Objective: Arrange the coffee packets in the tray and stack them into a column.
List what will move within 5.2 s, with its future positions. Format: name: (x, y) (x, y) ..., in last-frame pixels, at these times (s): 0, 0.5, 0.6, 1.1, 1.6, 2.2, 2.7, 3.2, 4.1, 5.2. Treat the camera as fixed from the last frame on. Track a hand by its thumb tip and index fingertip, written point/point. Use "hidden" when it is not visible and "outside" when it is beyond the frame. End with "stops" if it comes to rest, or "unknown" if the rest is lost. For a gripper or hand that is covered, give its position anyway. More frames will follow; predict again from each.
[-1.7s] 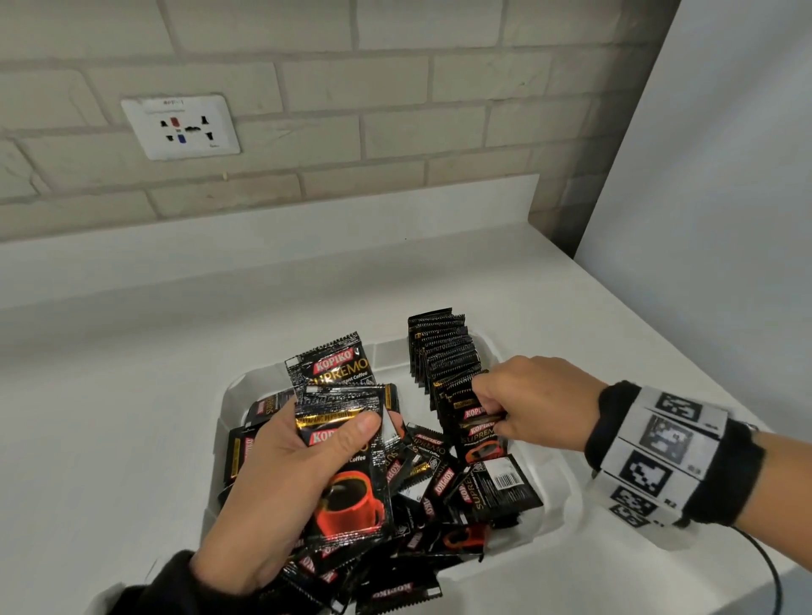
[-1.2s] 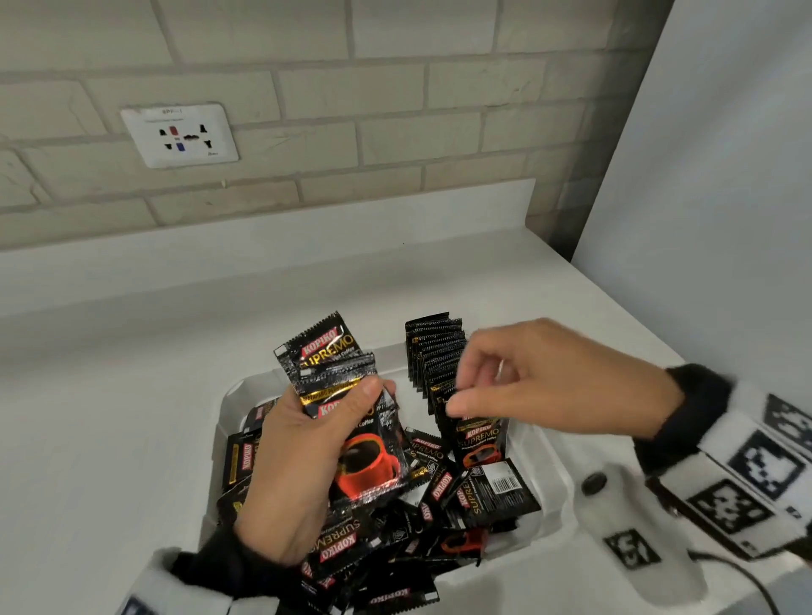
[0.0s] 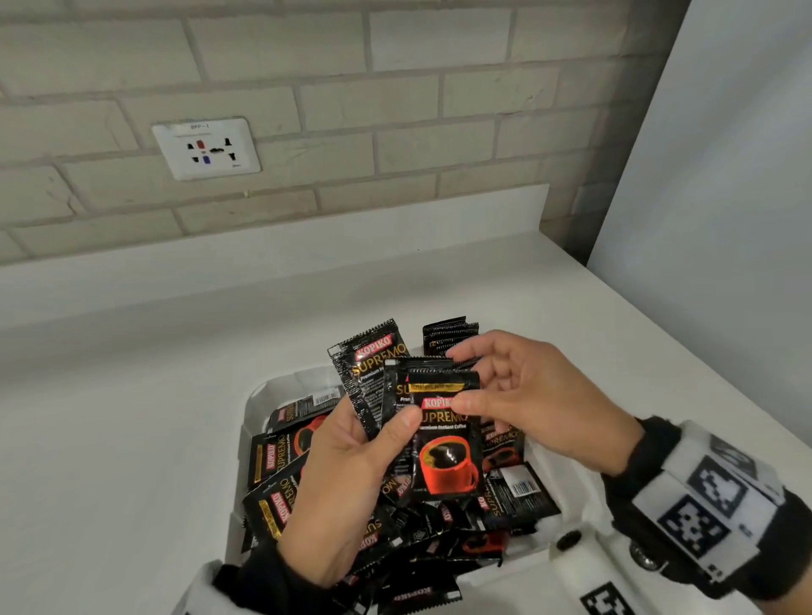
bunch of black coffee packets: (384, 387) (341, 393) (344, 393) (361, 386) (384, 389) (339, 394) (277, 375) (249, 380) (291, 377) (439, 405)
black Kopiko coffee packet: (441, 434) (506, 439) (503, 444) (510, 447) (510, 447) (510, 447) hidden hidden hidden hidden
black Kopiko coffee packet: hidden (379, 416) (382, 417) (411, 426) (455, 438) (404, 423) (364, 416) (355, 413) (509, 445) (518, 449)
left hand: (417, 420)/(414, 386) (370, 412)/(362, 390) (388, 411)/(372, 392) (406, 426)/(392, 401) (431, 432)/(416, 410) (378, 419)/(369, 402) (327, 414)/(321, 378) (295, 414)/(298, 381) (330, 417)/(324, 381) (435, 430)/(435, 423)
right hand: (444, 400)/(443, 357) (516, 412)/(527, 416) (513, 416)/(525, 421) (483, 374)/(492, 353) (475, 389)/(455, 393) (532, 401)/(526, 403) (379, 444)/(382, 426) (378, 409)/(387, 410) (521, 428)/(525, 434) (504, 388)/(494, 357)

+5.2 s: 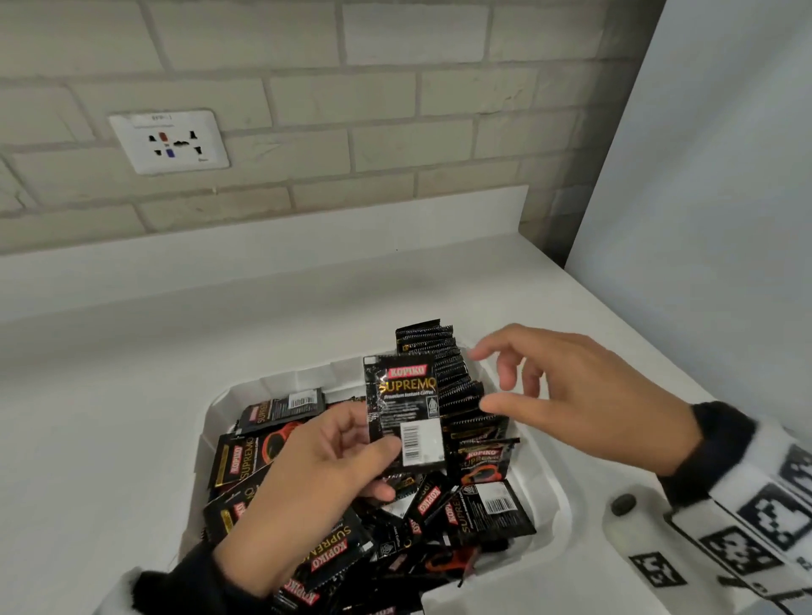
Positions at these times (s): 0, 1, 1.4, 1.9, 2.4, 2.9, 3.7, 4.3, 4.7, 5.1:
bunch of black coffee packets: (405, 413) (513, 431) (479, 460) stops
stack of black coffee packets: (277, 413) (277, 413) (277, 413) (277, 413) (290, 422) (300, 428) (287, 441) (269, 435) (248, 382) (294, 333)
left hand: (401, 440)/(401, 432) (423, 542)/(433, 525) (377, 602)/(394, 601) (334, 611)/(385, 566) (354, 418)/(365, 374) (323, 493)/(316, 403) (259, 461)/(294, 432) (258, 462)/(285, 436) (259, 398)/(273, 375) (287, 373)/(324, 298)
right hand: (470, 396)/(461, 363) (510, 411)/(520, 410) (467, 435)/(473, 448) (472, 458)/(462, 415) (520, 482)/(485, 405) (556, 500)/(498, 424) (582, 503)/(511, 423) (548, 450)/(517, 412) (558, 454)/(523, 411) (428, 425)/(417, 306)

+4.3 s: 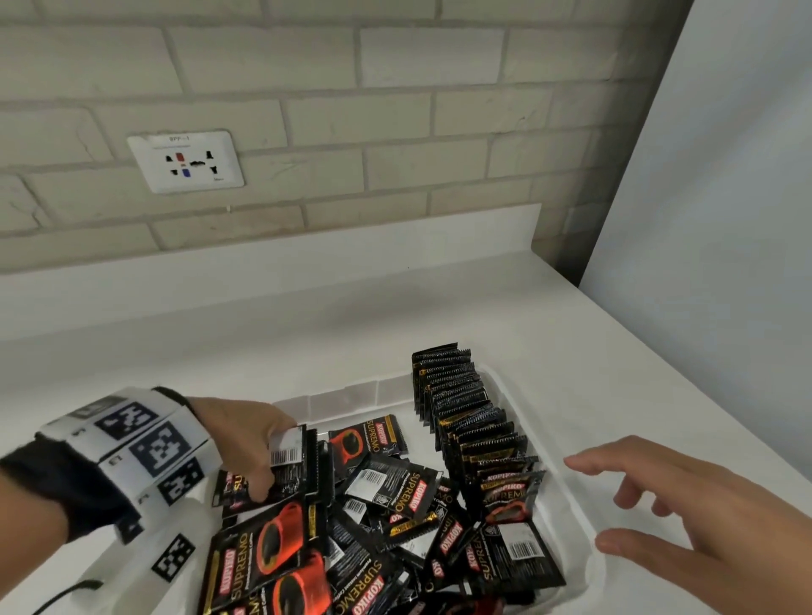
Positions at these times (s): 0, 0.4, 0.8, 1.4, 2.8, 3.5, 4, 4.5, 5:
stack of black coffee packets: (282, 465) (262, 411) (319, 371) (514, 364) (643, 401) (642, 415) (474, 409) (393, 425) (366, 449)
small bunch of black coffee packets: hidden (391, 490) (391, 490) (391, 490) (393, 513) (322, 460) (347, 418) hidden hidden
left hand: (270, 494)/(298, 466) (274, 429)/(288, 403) (319, 425)/(349, 332) (375, 398)/(374, 372) (379, 525)/(405, 463) (331, 492)/(332, 446) (369, 407)/(374, 382) (360, 405)/(412, 392) (394, 466)/(406, 420)
right hand: (589, 499)/(548, 451) (603, 506)/(556, 450) (467, 478)/(448, 342) (535, 362)/(496, 306) (709, 440)/(619, 338) (720, 460)/(622, 351) (484, 409)/(451, 365) (395, 416)/(388, 376) (364, 432)/(374, 373)

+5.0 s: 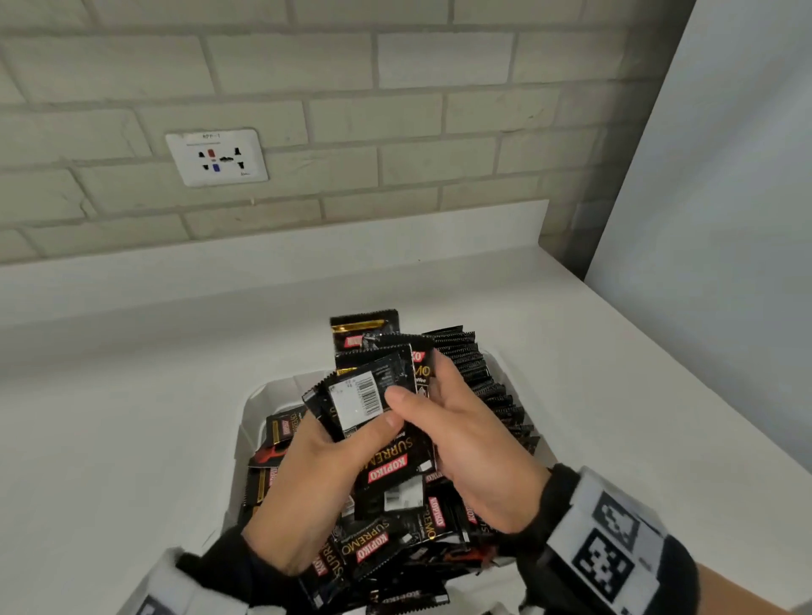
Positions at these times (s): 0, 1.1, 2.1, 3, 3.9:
stack of black coffee packets: (378, 406) (355, 411) (260, 415) (260, 380) (290, 366)
black Kopiko coffee packet: hidden (395, 447) (435, 347) (317, 363) (332, 365)
black Kopiko coffee packet: hidden hidden (265, 439) (284, 409) (293, 400)
left hand: (402, 414)/(413, 378) (394, 442)/(374, 378) (267, 400)/(260, 374) (248, 359)/(259, 338) (308, 368)/(292, 323)
right hand: (377, 387)/(386, 341) (384, 400)/(392, 372) (448, 361)/(428, 291) (329, 365)/(316, 360) (319, 358)/(291, 287)

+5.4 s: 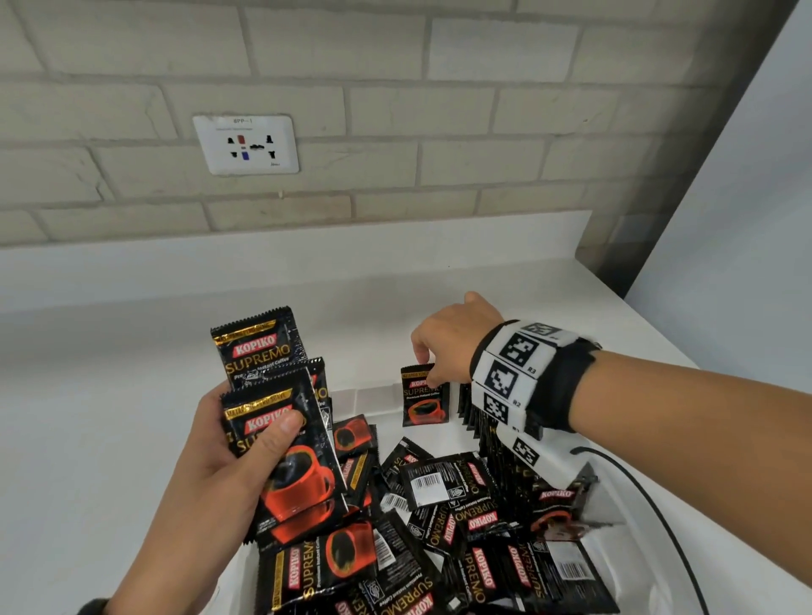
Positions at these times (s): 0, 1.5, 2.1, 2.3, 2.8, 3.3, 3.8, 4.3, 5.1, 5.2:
stack of black coffee packets: (279, 418) (323, 412) (319, 409) (314, 415) (277, 383) (288, 410) (273, 428) stops
black Kopiko coffee packet: hidden (394, 391) (416, 387) (416, 379) (301, 425) (342, 428) (516, 307) (448, 338) (425, 396) (426, 400)
black Kopiko coffee packet: hidden hidden (364, 383) (363, 373) (287, 461) (317, 468) (321, 417) stops
black Kopiko coffee packet: (285, 450) (328, 462) (326, 458) (323, 464) (307, 464) (293, 465) (279, 466) (267, 470) stops
left hand: (292, 457)/(275, 370) (353, 415)/(329, 372) (354, 417)/(329, 370) (344, 408)/(321, 374) (273, 406)/(304, 404) (323, 409)/(343, 416) (282, 404)/(290, 380) (276, 405)/(283, 383) stops
right hand: (416, 375)/(415, 353) (384, 387)/(395, 372) (394, 401)/(389, 390) (393, 387)/(392, 384) (341, 469)/(308, 434) (360, 480)/(346, 466) (481, 328)/(487, 259) (442, 326)/(431, 301) (416, 373)/(418, 365) (414, 379)/(416, 365)

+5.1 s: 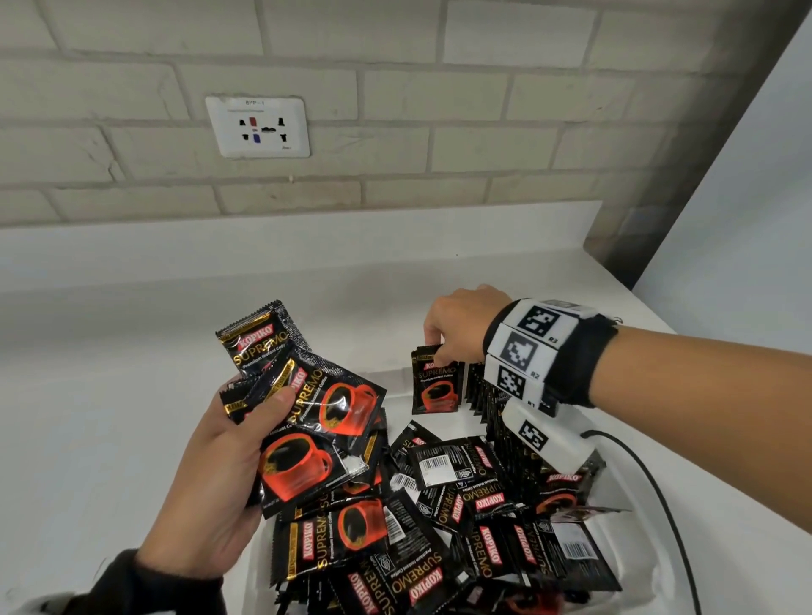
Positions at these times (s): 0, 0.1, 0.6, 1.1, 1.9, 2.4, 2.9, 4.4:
stack of black coffee packets: (282, 406) (283, 406) (293, 404) (313, 387) (276, 397) (268, 399) (283, 399) (298, 405)
black Kopiko coffee packet: (436, 379) (437, 383) (445, 398) (445, 398) (445, 398) hidden hidden hidden
black Kopiko coffee packet: (330, 397) (331, 397) (345, 396) (430, 338) (443, 379) (440, 393) stops
black Kopiko coffee packet: (283, 446) (284, 446) (296, 444) (316, 428) (278, 439) (268, 437) (283, 437) (552, 357)
left hand: (293, 387)/(301, 367) (293, 388)/(301, 368) (310, 384)/(314, 366) (333, 383)/(322, 347) (289, 443)/(296, 354) (307, 398)/(283, 359) (320, 385)/(297, 355) (353, 445)/(314, 371)
right hand: (426, 358)/(428, 350) (424, 364)/(426, 350) (405, 331)/(407, 319) (404, 353)/(396, 324) (427, 370)/(419, 359) (424, 364)/(416, 357) (393, 320)/(401, 307) (527, 352)/(530, 311)

